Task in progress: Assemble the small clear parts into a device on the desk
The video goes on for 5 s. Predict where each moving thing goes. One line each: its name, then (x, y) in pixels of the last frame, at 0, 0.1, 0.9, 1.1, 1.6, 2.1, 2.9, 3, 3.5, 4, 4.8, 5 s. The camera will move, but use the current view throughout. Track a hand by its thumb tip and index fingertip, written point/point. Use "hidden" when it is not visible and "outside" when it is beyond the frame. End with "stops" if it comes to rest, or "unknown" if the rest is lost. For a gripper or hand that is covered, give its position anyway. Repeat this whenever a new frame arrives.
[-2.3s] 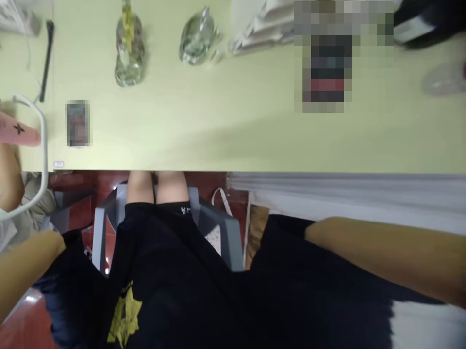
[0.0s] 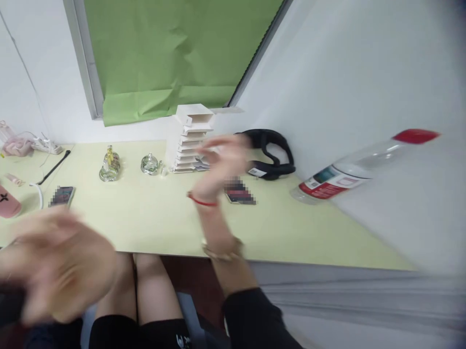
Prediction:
round clear glass bottle: (151, 168) (151, 168) (148, 170) (149, 178) (147, 186) (148, 183) (147, 186) (148, 186) stops
small spray pump with tube: hidden hidden hidden hidden hidden hidden (164, 172) (165, 172) (152, 172) (147, 178) stops

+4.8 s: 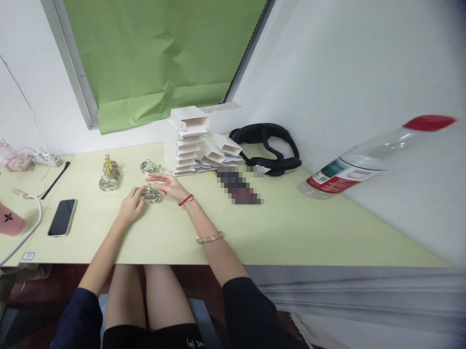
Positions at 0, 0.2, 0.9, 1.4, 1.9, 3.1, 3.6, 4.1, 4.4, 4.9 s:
round clear glass bottle: (151, 195) (152, 195) (152, 195) (151, 196) (151, 195) (150, 194) (151, 195) (140, 195) (127, 190) (113, 190)
small clear cap: hidden hidden hidden hidden (163, 175) (148, 181) (150, 183) (140, 184) (127, 181) (111, 181)
left hand: (144, 197)/(145, 186) (144, 197)/(145, 187) (143, 197)/(146, 187) (144, 197)/(146, 187) (144, 198)/(144, 190) (143, 196)/(144, 187) (144, 197)/(144, 188) (135, 194)/(136, 187) (128, 190)/(123, 183) (122, 191)/(109, 184)
right hand: (151, 187)/(145, 176) (149, 187)/(146, 181) (148, 192)/(144, 179) (149, 185)/(145, 180) (165, 180)/(161, 172) (147, 183)/(145, 182) (149, 179)/(146, 187) (143, 190)/(139, 179) (142, 200)/(136, 187) (144, 202)/(137, 191)

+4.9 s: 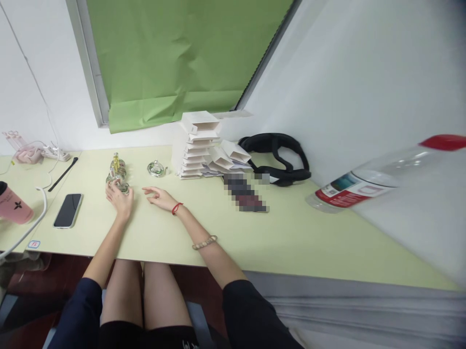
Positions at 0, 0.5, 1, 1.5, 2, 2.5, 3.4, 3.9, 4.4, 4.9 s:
round clear glass bottle: (156, 169) (156, 169) (156, 168) (154, 168) (157, 170) (158, 172) (152, 181) stops
left hand: (128, 188)/(116, 181) (123, 185)/(108, 178) (124, 182)/(114, 175) (140, 198)/(141, 197) (139, 197)/(141, 197) (137, 195)/(139, 194) (127, 186)/(127, 185) (121, 183)/(101, 176) (122, 180)/(109, 172) (142, 191)/(145, 189)
right hand: (149, 201)/(142, 190) (159, 189)/(155, 179) (157, 186)/(155, 174) (154, 185)/(151, 175) (157, 184)/(153, 180) (158, 186)/(153, 178) (159, 187)/(154, 188) (165, 181)/(159, 181) (167, 182)/(165, 172) (169, 181)/(167, 172)

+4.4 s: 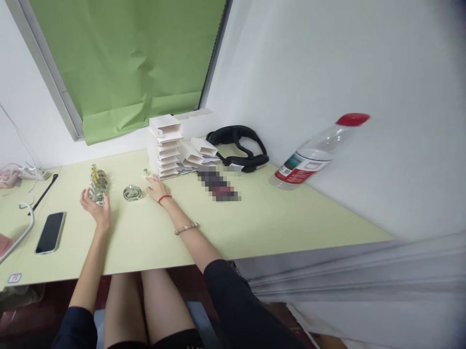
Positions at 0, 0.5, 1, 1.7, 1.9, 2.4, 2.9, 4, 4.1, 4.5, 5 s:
small spray pump with tube: hidden hidden hidden (147, 184) (148, 184) (145, 181) (137, 181) (133, 186) stops
left hand: (103, 194)/(90, 188) (124, 202)/(127, 200) (124, 203)/(128, 200) (124, 203)/(127, 201) (124, 203)/(126, 200) (125, 203)/(123, 193) (127, 204)/(126, 193) (128, 206)/(132, 200) (128, 206)/(131, 200) (128, 206)/(132, 203) (129, 206)/(131, 205)
right hand: (149, 188)/(146, 178) (151, 187)/(148, 178) (150, 187)/(147, 179) (150, 189)/(146, 186) (149, 189)/(146, 186) (147, 184)/(143, 182) (137, 182)/(136, 180) (135, 186)/(131, 183) (134, 186)/(132, 184) (134, 188)/(132, 185) (131, 191)/(131, 188)

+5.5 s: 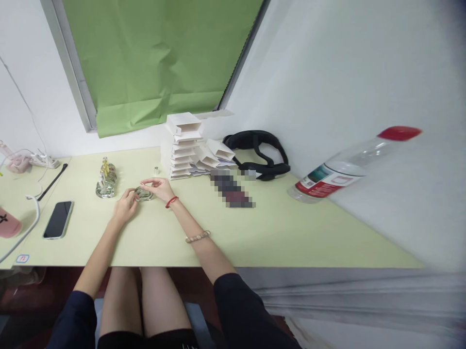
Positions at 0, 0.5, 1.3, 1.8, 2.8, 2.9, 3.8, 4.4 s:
small clear cap: (157, 170) (157, 170) (157, 170) (157, 170) hidden hidden (150, 181) (156, 184)
left hand: (135, 200)/(138, 199) (135, 200)/(137, 199) (135, 200)/(138, 199) (135, 200)/(138, 198) (141, 201)/(145, 194) (142, 201)/(144, 190) (145, 185)/(144, 178) (145, 185)/(146, 182)
right hand: (141, 186)/(140, 183) (140, 185)/(140, 182) (143, 182)/(140, 178) (143, 181)/(140, 182) (153, 181)/(152, 167) (153, 180)/(152, 167) (151, 186)/(148, 180) (156, 185)/(154, 179)

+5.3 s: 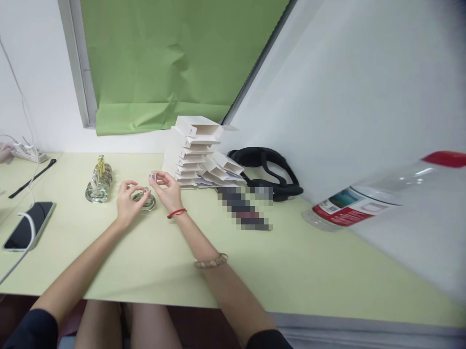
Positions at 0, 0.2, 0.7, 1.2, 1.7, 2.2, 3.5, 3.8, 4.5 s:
round clear glass bottle: (144, 200) (144, 201) (145, 200) (144, 200) (125, 214) (120, 208) (94, 181) (94, 180) (96, 189)
small clear cap: (154, 178) (154, 178) (142, 190) (144, 196) (123, 200) hidden hidden (92, 167) (94, 174)
left hand: (147, 192)/(145, 191) (148, 192)/(145, 191) (152, 200)/(145, 192) (150, 203)/(142, 199) (120, 197)/(118, 191) (116, 195)/(117, 186) (101, 175)/(88, 172) (102, 176)/(77, 174) (131, 199)/(128, 206)
right hand: (150, 179)/(152, 174) (152, 180)/(153, 174) (144, 188)/(145, 186) (141, 191)/(142, 188) (121, 208)/(124, 194) (120, 210)/(119, 202) (116, 215)/(111, 214) (118, 211)/(113, 211) (127, 212)/(122, 208)

